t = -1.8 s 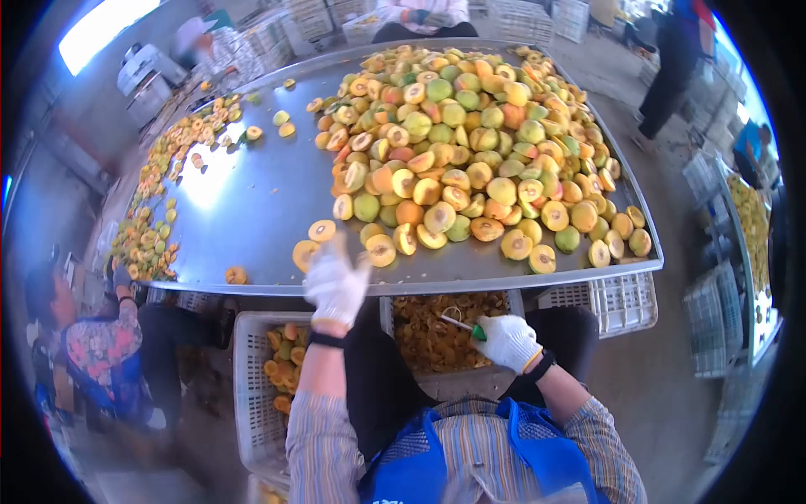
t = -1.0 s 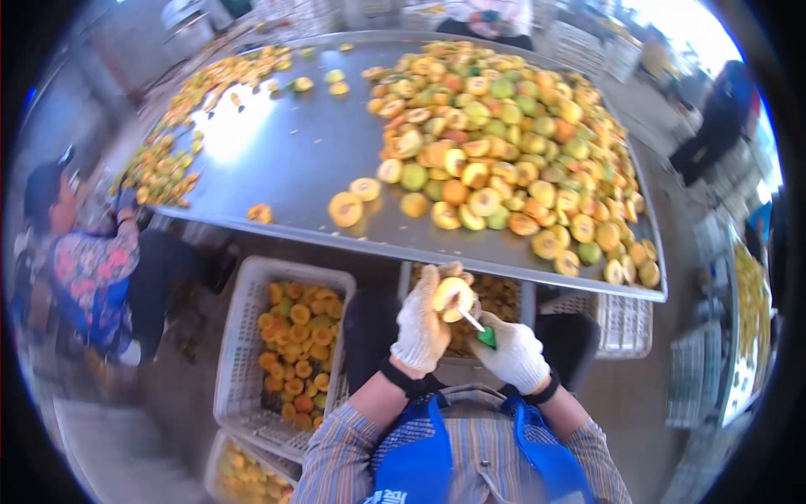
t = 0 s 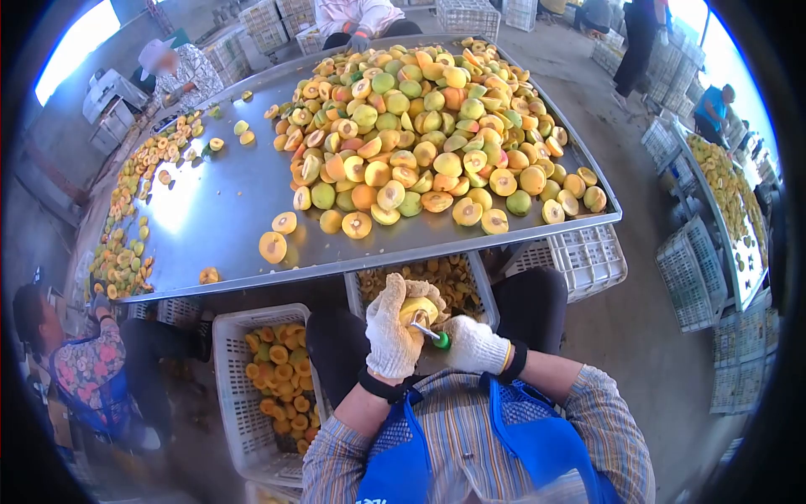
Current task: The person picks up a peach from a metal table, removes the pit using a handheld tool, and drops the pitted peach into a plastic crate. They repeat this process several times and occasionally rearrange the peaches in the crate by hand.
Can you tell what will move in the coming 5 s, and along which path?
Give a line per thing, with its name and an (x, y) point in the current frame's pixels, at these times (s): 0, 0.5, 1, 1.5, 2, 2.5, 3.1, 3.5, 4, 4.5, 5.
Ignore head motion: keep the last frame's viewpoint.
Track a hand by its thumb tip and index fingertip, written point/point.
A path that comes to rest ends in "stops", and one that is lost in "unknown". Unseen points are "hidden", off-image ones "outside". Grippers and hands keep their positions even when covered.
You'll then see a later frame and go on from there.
green-handled pitting tool: (433, 335) (438, 327) (435, 333) (420, 338) (437, 302) (433, 309) (443, 304) (439, 319) (406, 333) (448, 309) (445, 304)
yellow peach half: (419, 311) (429, 314) (428, 313) (394, 291) hidden hidden hidden hidden hidden hidden hidden
yellow peach half: (356, 224) (356, 224) (356, 224) (356, 224) (356, 224) (366, 230) (417, 284) (434, 299) (453, 315) hidden hidden
yellow peach half: (384, 214) (384, 214) (384, 214) (384, 214) (384, 214) (384, 214) (384, 214) (384, 214) (384, 214) (384, 214) (398, 232)
left hand: (391, 278)/(420, 287) (410, 284)/(427, 292) (415, 281)/(433, 292) (354, 264)/(384, 268) (341, 232)/(321, 224) (370, 223)/(369, 219) (385, 258)/(418, 258) (406, 265)/(435, 280) (448, 279)/(461, 301) (309, 289)/(290, 277) (406, 233)/(389, 222)
right hand: (429, 348)/(432, 342) (442, 333)/(438, 325) (436, 360)/(434, 348) (422, 365)/(419, 361) (443, 313)/(451, 306) (439, 320)/(443, 311) (444, 318)/(441, 293) (446, 335)/(449, 332) (414, 349)/(413, 350) (455, 324)/(456, 319) (452, 317)/(451, 307)

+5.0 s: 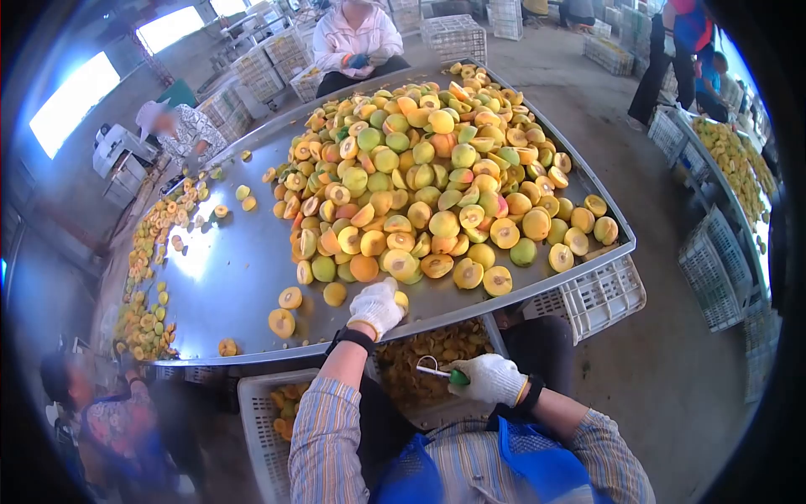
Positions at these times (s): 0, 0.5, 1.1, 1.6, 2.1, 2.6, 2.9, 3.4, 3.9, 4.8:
green-handled pitting tool: (447, 374) (431, 383) (443, 390) (443, 398) (450, 375) (442, 380) (422, 386) (436, 395) (428, 400) (428, 419)
yellow peach half: (399, 301) (397, 371) (418, 390) (428, 397) hidden hidden hidden hidden hidden hidden
yellow-green peach half: (398, 263) (398, 263) (398, 263) (398, 263) (398, 263) (374, 316) (354, 360) (408, 391) (417, 401) (411, 406)
left hand: (406, 304)/(389, 292) (357, 350)/(393, 346) (388, 365)/(420, 367) (419, 367)/(438, 377) (299, 373)/(298, 372) (380, 311)/(364, 296) (326, 353)/(354, 333) (376, 376)/(408, 366) (395, 375)/(419, 371) (374, 362)/(412, 387)
right hand: (454, 388)/(455, 374) (426, 400)/(431, 377) (441, 402)/(454, 398) (439, 411)/(445, 403) (454, 391)/(459, 378) (444, 397)/(442, 376) (418, 400)/(416, 379) (442, 403)/(440, 390) (436, 414)/(438, 408) (424, 448)/(415, 441)

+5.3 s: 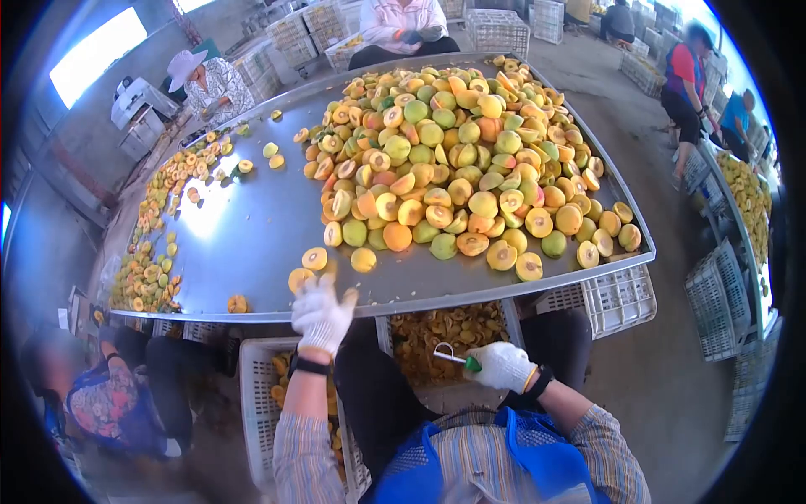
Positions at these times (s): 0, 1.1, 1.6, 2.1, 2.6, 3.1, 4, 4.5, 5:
green-handled pitting tool: (462, 360) (463, 366) (462, 378) (454, 398) (464, 354) (466, 355) (461, 376) (461, 387) (446, 375)
yellow peach half: (363, 260) (441, 356) (448, 367) (448, 376) hidden hidden hidden hidden hidden
orange peach half: (397, 236) (397, 236) (397, 236) (397, 236) (397, 236) (409, 269) (444, 362) (451, 376) (417, 343)
left hand: (350, 295)/(331, 280) (413, 336)/(449, 330) (412, 338)/(456, 347) (422, 326)/(455, 366) (363, 293)/(346, 272) (402, 276)/(390, 260) (413, 336)/(446, 335) (443, 339)/(460, 360) (380, 319)/(413, 321)
right hand: (469, 371)/(474, 366) (463, 380)/(464, 361) (454, 395)/(465, 380) (447, 429)/(436, 422) (464, 372)/(470, 361) (465, 372)/(470, 361) (456, 387)/(461, 375) (455, 408)/(449, 401) (451, 386)/(452, 371)

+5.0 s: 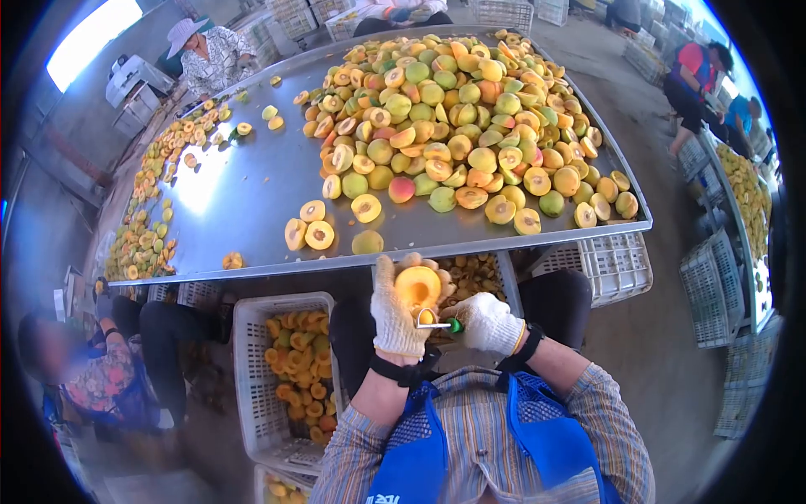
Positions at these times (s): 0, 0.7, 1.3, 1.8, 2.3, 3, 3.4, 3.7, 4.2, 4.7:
green-handled pitting tool: (446, 325) (467, 300) (453, 313) (459, 326) (453, 337) (451, 310) (480, 308) (478, 309) (476, 311) (473, 313)
yellow-green peach half: (368, 243) (385, 243) (412, 288) (440, 311) (448, 316) (362, 288) hidden hidden hidden hidden
plastic crate of peach pits: (448, 295) (448, 295) (448, 295) (448, 295) (448, 295) (448, 295) (448, 295) (448, 306) (453, 312) (445, 297)
left hand: (379, 260)/(413, 263) (388, 239)/(358, 229) (378, 269)/(411, 258) (407, 282)/(443, 284) (433, 279)/(459, 299) (324, 270)/(356, 271) (402, 312)/(398, 313) (453, 332)/(447, 334) (429, 271)/(421, 269) (337, 231)/(327, 227)
right hand: (450, 337)/(452, 322) (476, 303)/(484, 301) (449, 326)/(447, 306) (456, 341)/(465, 332) (448, 355)/(441, 339) (455, 325)/(461, 324) (489, 311)/(493, 310) (488, 333)/(493, 331) (471, 274)/(472, 273) (480, 321)/(488, 314)

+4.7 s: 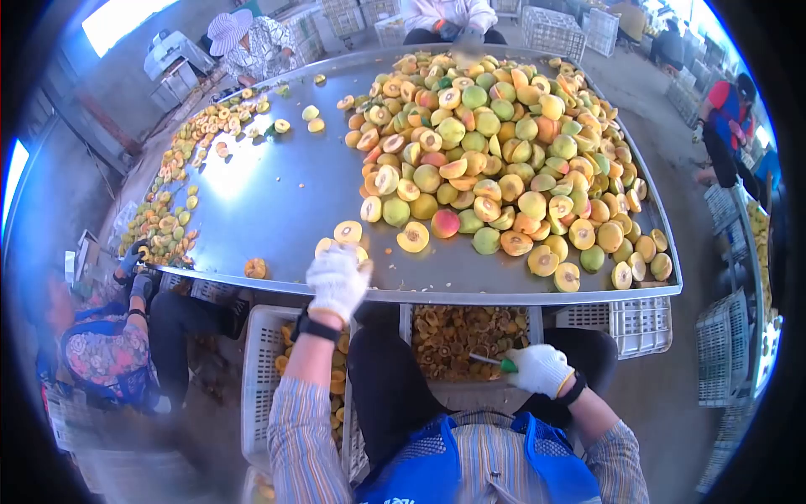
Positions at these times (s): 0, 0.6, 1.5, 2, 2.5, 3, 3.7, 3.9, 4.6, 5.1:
green-handled pitting tool: (499, 363) (496, 374) (482, 373) (483, 380) (477, 397) (472, 366) (484, 357) (493, 341) (468, 378) (471, 398)
yellow peach half: (358, 255) (396, 270) (462, 367) (473, 375) (476, 389) (398, 328) hidden hidden hidden hidden
yellow peach half: (413, 237) (413, 237) (413, 237) (413, 237) (413, 237) (413, 237) (426, 258) (431, 267) (440, 365) (458, 383)
left hand: (375, 263)/(364, 256) (399, 271)/(386, 258) (423, 337)/(465, 338) (438, 331)/(481, 348) (454, 334)/(484, 385) (351, 307)/(396, 309) (424, 246)/(422, 243) (435, 260)/(428, 250) (399, 335)/(442, 337) (415, 348)/(467, 362)
right hand: (505, 372)/(513, 366) (488, 395)/(496, 380) (478, 389)/(482, 370) (477, 395)/(478, 383) (458, 416)/(452, 406) (488, 373)/(485, 364) (489, 362)/(491, 351) (484, 356)/(486, 341) (468, 391)/(468, 366) (466, 413)/(464, 403)

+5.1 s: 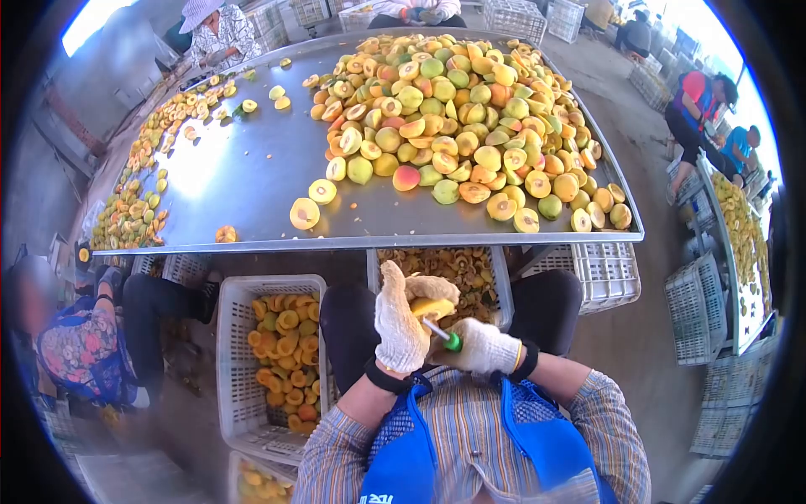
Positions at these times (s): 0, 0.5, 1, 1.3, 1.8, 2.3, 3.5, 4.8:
green-handled pitting tool: (446, 336) (456, 306) (433, 312) (427, 311) (427, 322) (425, 323) (433, 331) (446, 320)
yellow peach half: (431, 307) (335, 294) hidden hidden hidden hidden hidden hidden
red-skinned peach half: (405, 178) (405, 178) (405, 178) (405, 178) (405, 178) (405, 178) (431, 176) (435, 295)
left hand: (384, 269)/(436, 285) (298, 264)/(340, 267) (275, 391)/(280, 394) (286, 365)/(286, 369) (324, 366)/(323, 365) (252, 335)/(275, 325) (426, 183)/(416, 162) (397, 257)/(438, 274)
right hand: (442, 352)/(439, 343) (444, 337)/(444, 334) (429, 330)/(444, 324) (422, 328)/(439, 326) (422, 338)/(440, 333) (423, 339)/(440, 334) (437, 339)/(442, 333) (445, 331)/(449, 317)

